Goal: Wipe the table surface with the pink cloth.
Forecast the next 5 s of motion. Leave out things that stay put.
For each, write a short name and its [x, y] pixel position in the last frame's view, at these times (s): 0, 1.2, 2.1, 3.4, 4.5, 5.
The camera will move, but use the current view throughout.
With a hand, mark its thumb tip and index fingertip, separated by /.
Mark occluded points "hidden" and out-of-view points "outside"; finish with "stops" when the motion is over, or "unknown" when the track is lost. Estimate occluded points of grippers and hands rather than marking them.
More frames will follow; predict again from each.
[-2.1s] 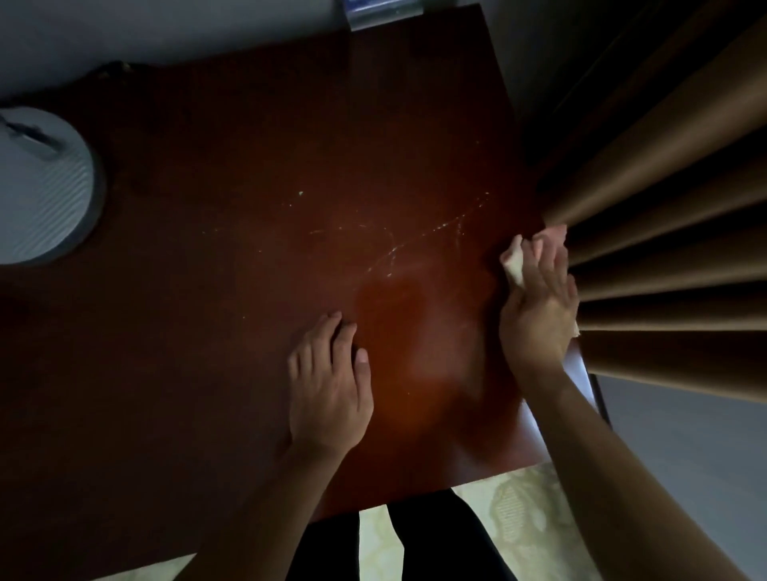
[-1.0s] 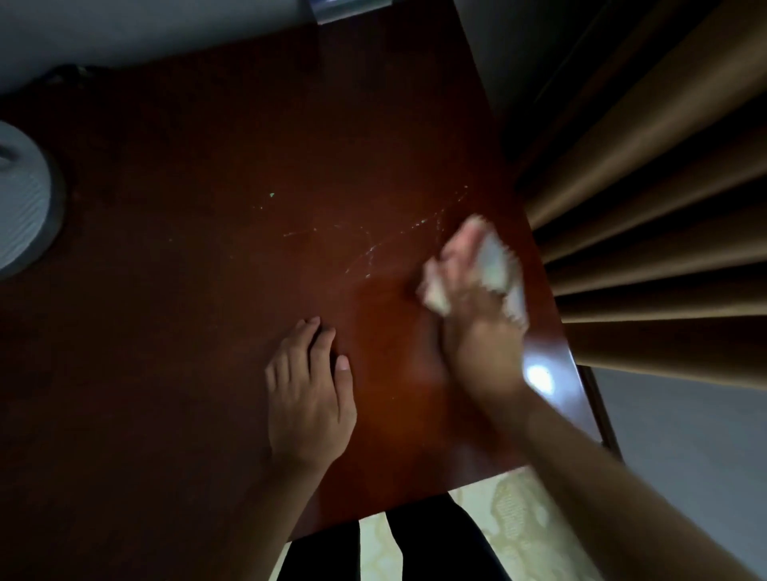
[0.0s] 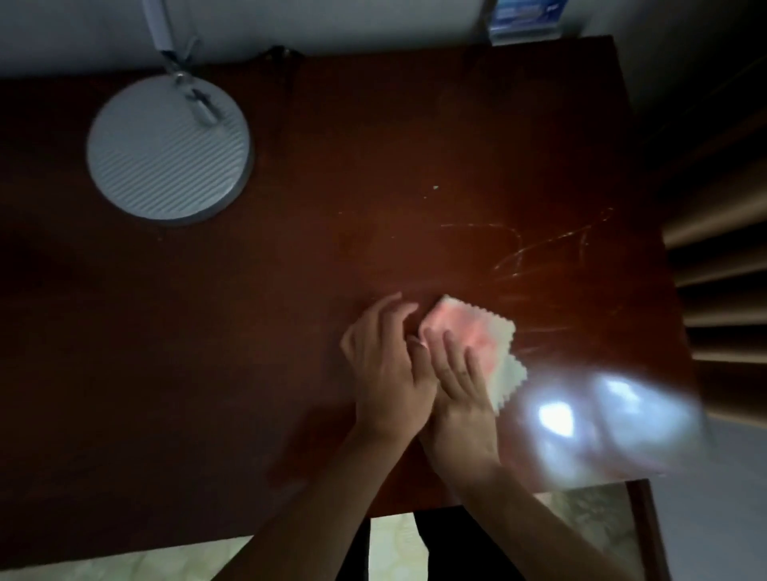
pink cloth: [472, 343] [328, 189] [403, 212] [443, 206] [382, 214] [443, 245]
left hand: [412, 341]/[414, 308] [249, 249]/[251, 227] [262, 264]/[267, 241] [318, 264]/[310, 236] [287, 275]/[287, 251] [346, 278]/[352, 253]
right hand: [418, 388]/[420, 339] [295, 229]/[286, 190] [359, 247]/[359, 204] [406, 244]/[402, 198] [352, 251]/[347, 204] [408, 291]/[400, 244]

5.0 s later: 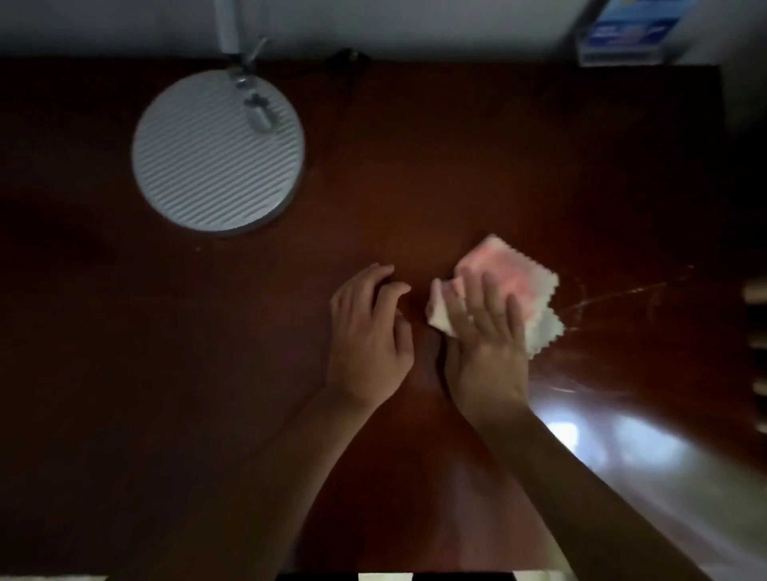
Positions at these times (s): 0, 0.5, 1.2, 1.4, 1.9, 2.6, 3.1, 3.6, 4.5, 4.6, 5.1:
pink cloth: [499, 290] [597, 296] [711, 267] [594, 345] [610, 335] [705, 253] [720, 177] [724, 205] [725, 300] [670, 363] [710, 477]
left hand: [390, 315]/[399, 288] [522, 281]/[515, 261] [504, 279]/[514, 261] [507, 280]/[513, 260] [508, 286]/[512, 262] [607, 276]/[618, 254] [603, 268]/[608, 245] [605, 272]/[612, 245] [614, 273]/[609, 248] [616, 281]/[614, 253] [570, 378]/[584, 354]
right hand: [453, 333]/[450, 282] [543, 337]/[538, 286] [652, 297]/[666, 245] [541, 387]/[547, 326] [551, 376]/[542, 318] [667, 290]/[667, 244] [711, 197]/[728, 157] [688, 231]/[694, 188] [665, 335]/[674, 281] [623, 403]/[629, 346] [636, 496]/[666, 441]

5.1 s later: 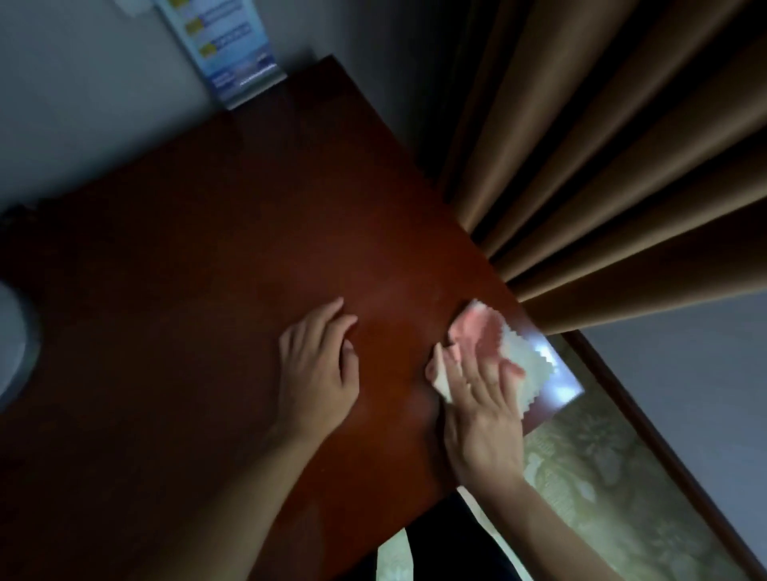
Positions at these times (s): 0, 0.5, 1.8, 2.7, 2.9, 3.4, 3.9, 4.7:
pink cloth: [491, 355] [190, 406] [78, 385] outside [41, 451] [87, 385] [201, 539] outside
left hand: [345, 348]/[351, 321] [106, 497]/[102, 467] [57, 535]/[58, 500] outside outside outside outside/[86, 568] outside
right hand: [454, 405]/[450, 348] [177, 483]/[157, 428] [80, 443]/[59, 404] outside [57, 507]/[23, 479] [111, 434]/[72, 414] outside outside

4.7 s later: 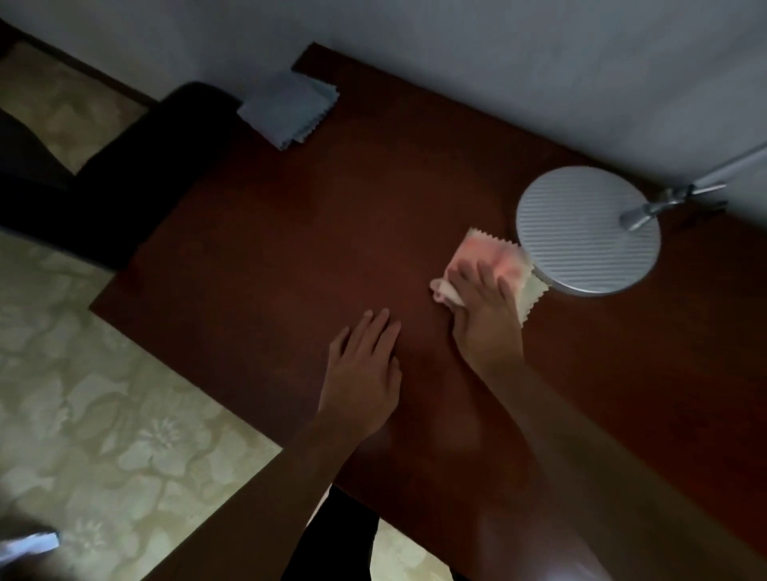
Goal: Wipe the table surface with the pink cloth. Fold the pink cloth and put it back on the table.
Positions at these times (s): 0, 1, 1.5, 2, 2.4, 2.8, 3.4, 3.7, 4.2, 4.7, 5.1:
pink cloth: [489, 271] hidden hidden outside outside outside outside outside outside outside [448, 434]
left hand: [393, 360]/[393, 323] [236, 307]/[247, 292] [473, 389]/[479, 370] outside outside outside outside outside outside [729, 575]/[728, 543] [495, 423]/[501, 366]

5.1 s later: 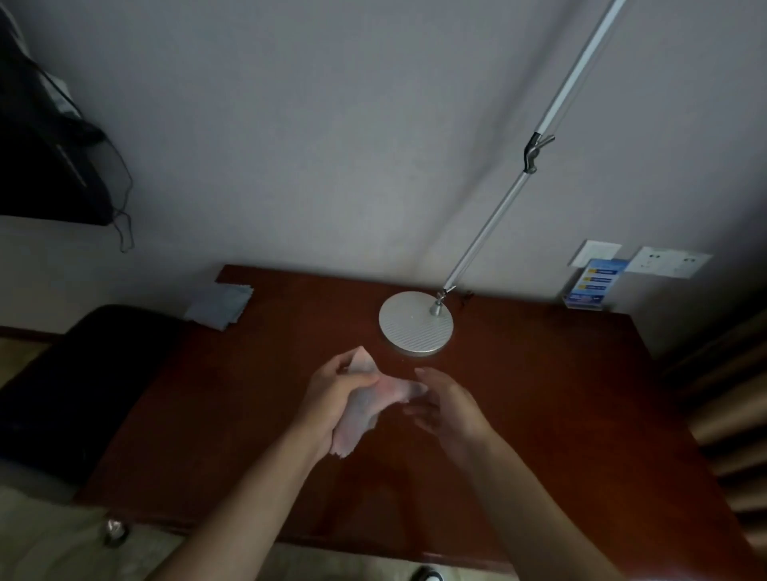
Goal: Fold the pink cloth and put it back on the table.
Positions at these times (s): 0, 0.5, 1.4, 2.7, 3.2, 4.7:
pink cloth: [369, 398] [377, 383] [453, 280] [303, 341] [284, 314] [281, 305]
left hand: [377, 375]/[374, 361] [372, 347]/[372, 342] [425, 236]/[435, 219] [276, 336]/[279, 327] [252, 331]/[262, 325] [228, 316]/[220, 297]
right hand: [414, 374]/[408, 374] [406, 353]/[407, 333] [477, 259]/[496, 221] [326, 329]/[320, 317] [305, 332]/[297, 323] [271, 317]/[268, 305]

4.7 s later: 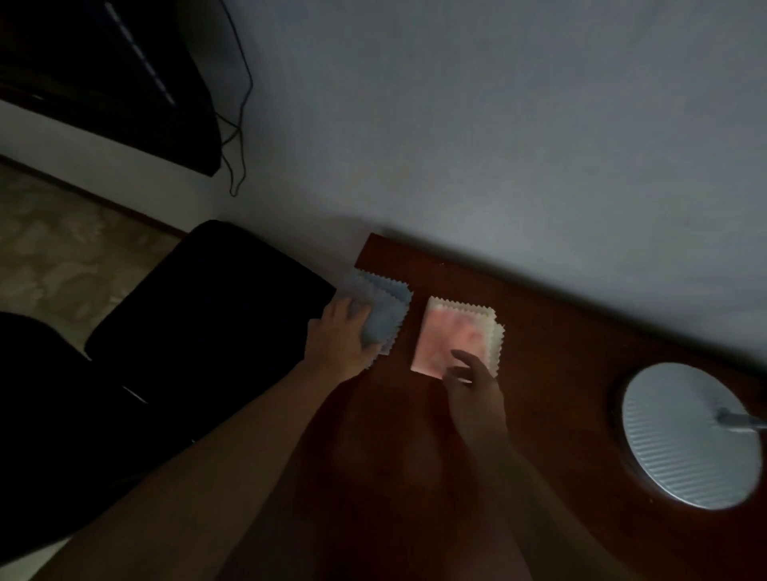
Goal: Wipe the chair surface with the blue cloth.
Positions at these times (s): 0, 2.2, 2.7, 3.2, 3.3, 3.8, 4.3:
blue cloth: [378, 308] outside outside outside outside outside outside
left hand: [378, 340]/[366, 300] outside outside outside outside outside outside
right hand: [449, 374]/[447, 351] outside outside outside outside outside outside

